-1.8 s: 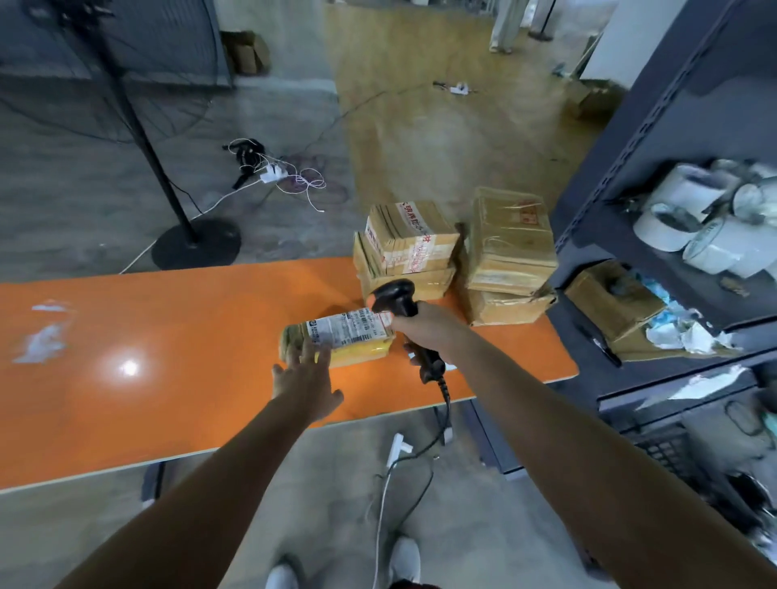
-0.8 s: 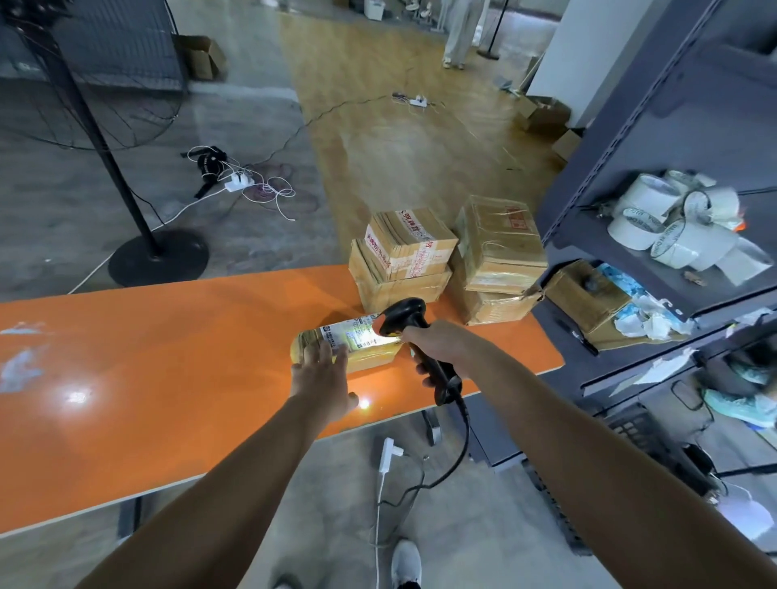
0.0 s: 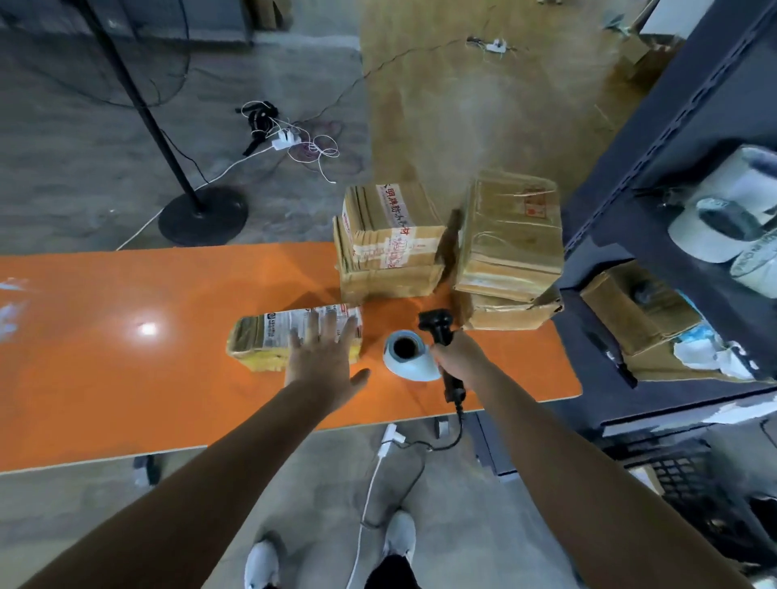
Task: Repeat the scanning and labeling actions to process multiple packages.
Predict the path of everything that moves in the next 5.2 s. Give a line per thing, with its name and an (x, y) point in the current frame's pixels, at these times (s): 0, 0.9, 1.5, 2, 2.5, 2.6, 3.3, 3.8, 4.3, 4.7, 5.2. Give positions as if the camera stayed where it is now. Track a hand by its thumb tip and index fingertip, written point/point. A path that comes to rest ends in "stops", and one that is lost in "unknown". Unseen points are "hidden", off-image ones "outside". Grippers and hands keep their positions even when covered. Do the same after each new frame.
black barcode scanner: (442, 338) (452, 368) stops
light blue label roll: (407, 352) (395, 346) (393, 308) (387, 291) (380, 293) (381, 293) (400, 300) (408, 318) (395, 345) stops
small white sticker label: hidden hidden hidden (385, 279) (382, 292) (382, 293) (401, 291) (396, 296) (382, 310) (360, 314) (293, 307)
left hand: (370, 366)/(351, 311) (361, 383)/(362, 349) (385, 299)/(383, 313) (377, 299)/(376, 294) (373, 311)/(373, 291) (374, 310)/(373, 290) (382, 287)/(384, 279) (373, 302)/(382, 311) (360, 317)/(372, 318) (334, 324)/(343, 324) (266, 321)/(272, 325)
right hand: (432, 349)/(439, 355) (390, 353)/(400, 348) (408, 324)/(400, 307) (396, 306)/(404, 293) (402, 289)/(401, 276) (401, 289)/(403, 280) (405, 314)/(421, 284) (414, 326)/(416, 283) (395, 350)/(399, 322) (394, 324)/(396, 318) (311, 297)/(312, 303)

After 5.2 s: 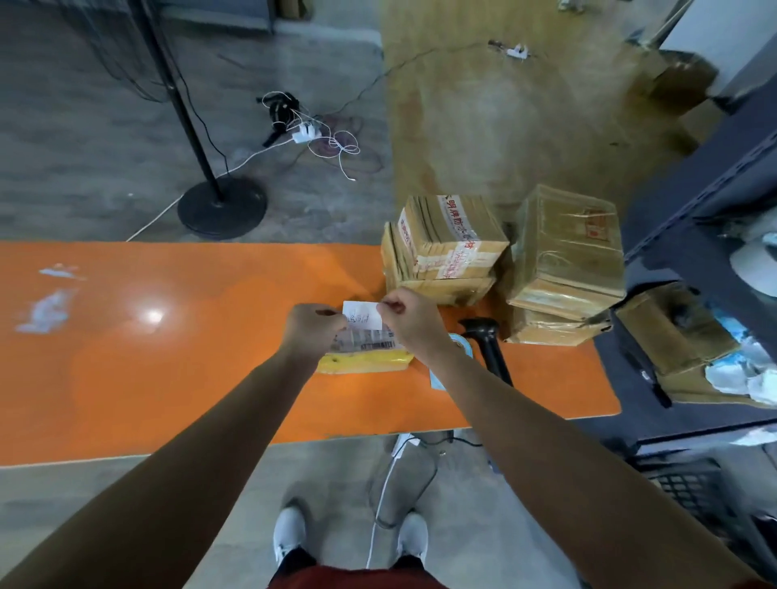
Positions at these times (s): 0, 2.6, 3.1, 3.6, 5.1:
long yellow-taped package: (354, 349) (502, 407) outside hidden outside
small white sticker label: (363, 316) (472, 375) outside hidden outside
left hand: (338, 328)/(344, 333) (481, 426)/(454, 362) outside unknown
right hand: (380, 306)/(380, 312) (536, 432)/(610, 388) outside unknown

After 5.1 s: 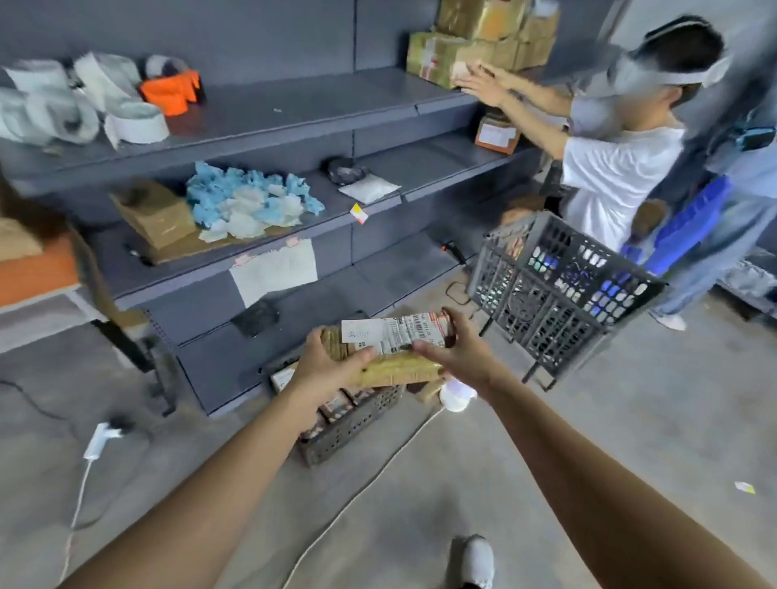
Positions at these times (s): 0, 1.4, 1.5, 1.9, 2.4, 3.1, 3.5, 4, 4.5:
long yellow-taped package: (386, 346) (348, 324) (356, 337) (357, 356) (340, 361) stops
small white sticker label: (362, 332) (340, 323) (348, 337) (353, 361) hidden hidden hidden hidden hidden
left hand: (373, 348)/(332, 329) (319, 328)/(322, 328) (330, 342)/(333, 340) (340, 352)/(339, 359) (339, 361)/(325, 365) (349, 350)/(330, 349) (352, 319)/(326, 313) (371, 299)/(334, 284) (371, 358)/(306, 349)
right hand: (407, 352)/(438, 316) (368, 286)/(371, 295) (370, 302)/(376, 314) (369, 334)/(369, 336) (350, 360)/(353, 345) (354, 352)/(354, 337) (359, 313)/(360, 297) (378, 275)/(378, 253) (364, 319)/(346, 282)

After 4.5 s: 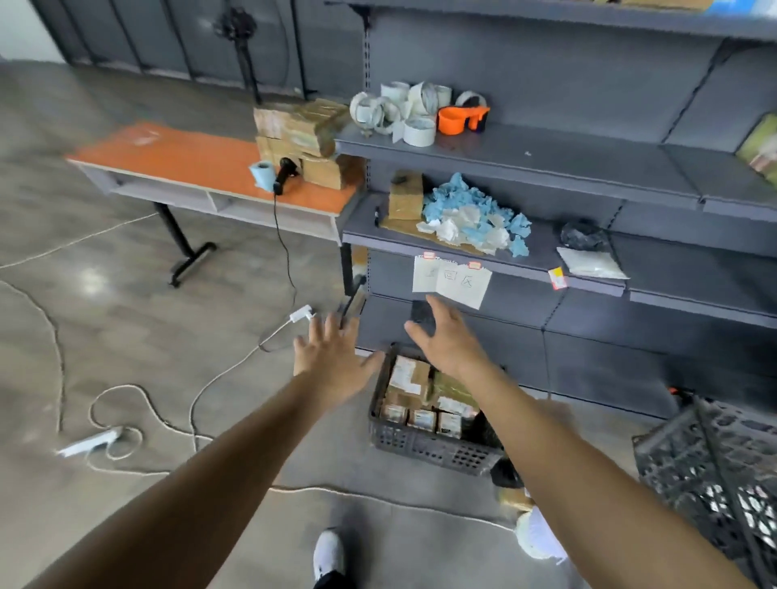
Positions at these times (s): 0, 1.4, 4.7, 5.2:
small cardboard box with red-printed tape: (276, 120) (276, 120) (223, 120) (225, 133)
left hand: (383, 348)/(355, 308) (193, 158)/(180, 145) (205, 120)/(207, 119) (204, 129)/(206, 125)
right hand: (405, 320)/(426, 291) (210, 154)/(230, 138) (219, 107)/(226, 114) (230, 129)/(236, 128)

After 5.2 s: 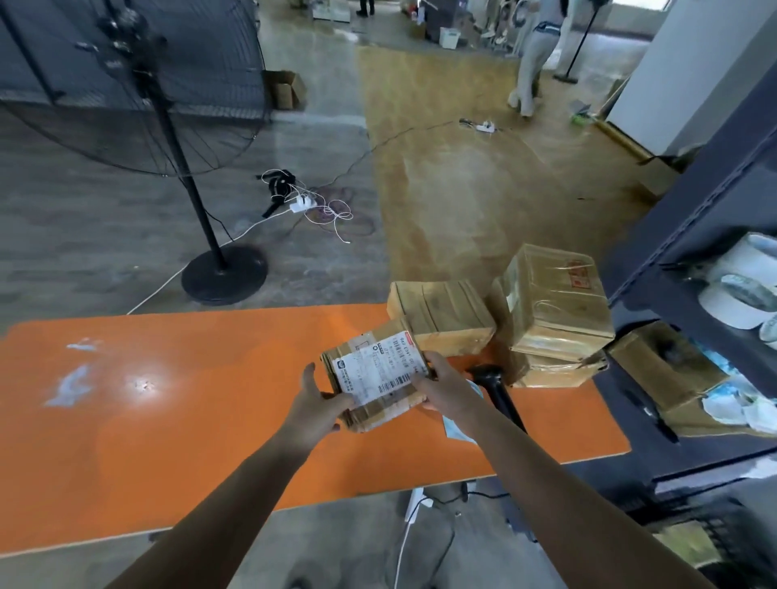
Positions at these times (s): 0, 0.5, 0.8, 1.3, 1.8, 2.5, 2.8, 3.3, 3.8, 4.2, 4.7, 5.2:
black barcode scanner: (498, 391) (498, 391) (498, 391) (499, 388) (512, 378) (430, 379) (432, 379) (504, 387) (521, 388) (521, 384) (528, 440) (528, 440)
light blue label roll: (459, 419) (459, 419) (459, 419) (459, 419) (459, 419) (459, 419) (459, 419) (459, 419) (459, 419) (459, 419) (458, 396) (468, 359)
small cardboard box with red-printed tape: (376, 374) (382, 398) (406, 399) (420, 398) (416, 399) (396, 405) (396, 404) (403, 396) (402, 408) stops
left hand: (357, 400)/(315, 363) (369, 450)/(347, 379) (409, 444)/(372, 385) (461, 435)/(431, 382) (434, 445)/(403, 398) (398, 446)/(379, 396) (401, 444)/(383, 395) (441, 429)/(422, 386) (471, 423)/(448, 383) (473, 426)/(451, 391) (444, 432)/(424, 394) (452, 359)/(449, 381)
right hand: (409, 374)/(409, 361) (405, 400)/(398, 378) (432, 389)/(432, 360) (505, 404)/(507, 383) (499, 387)/(512, 369) (425, 380)/(427, 395) (425, 378)/(424, 396) (489, 396)/(494, 404) (492, 403)/(495, 403) (500, 402)/(500, 388) (452, 408)/(460, 401) (482, 383)/(481, 370)

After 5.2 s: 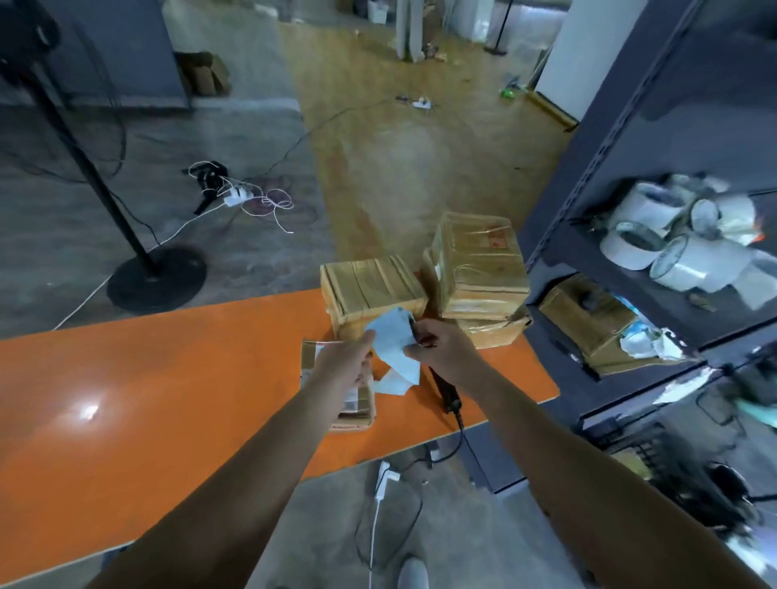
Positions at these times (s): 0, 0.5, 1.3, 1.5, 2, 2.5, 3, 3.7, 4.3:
light blue label roll: (391, 330) (384, 335) (373, 330) (376, 329) (383, 335) (404, 346) (418, 352) (401, 377) (402, 374)
small white sticker label: hidden hidden (379, 329) (382, 330) (385, 333) (397, 337) (395, 348) (367, 377) (333, 394)
left hand: (373, 332)/(374, 354) (387, 353)/(381, 342) (370, 347)/(370, 334) (372, 344)/(372, 332) (375, 341)/(372, 332) (375, 333)/(379, 337) (376, 353)/(383, 364) (345, 390)/(358, 389) (314, 406)/(318, 411)
right hand: (406, 351)/(407, 339) (398, 322)/(397, 325) (400, 324)/(395, 306) (401, 324)/(398, 312) (407, 320)/(405, 322) (404, 357)/(416, 324) (419, 366)/(416, 325) (396, 386)/(396, 363) (350, 382)/(352, 386)

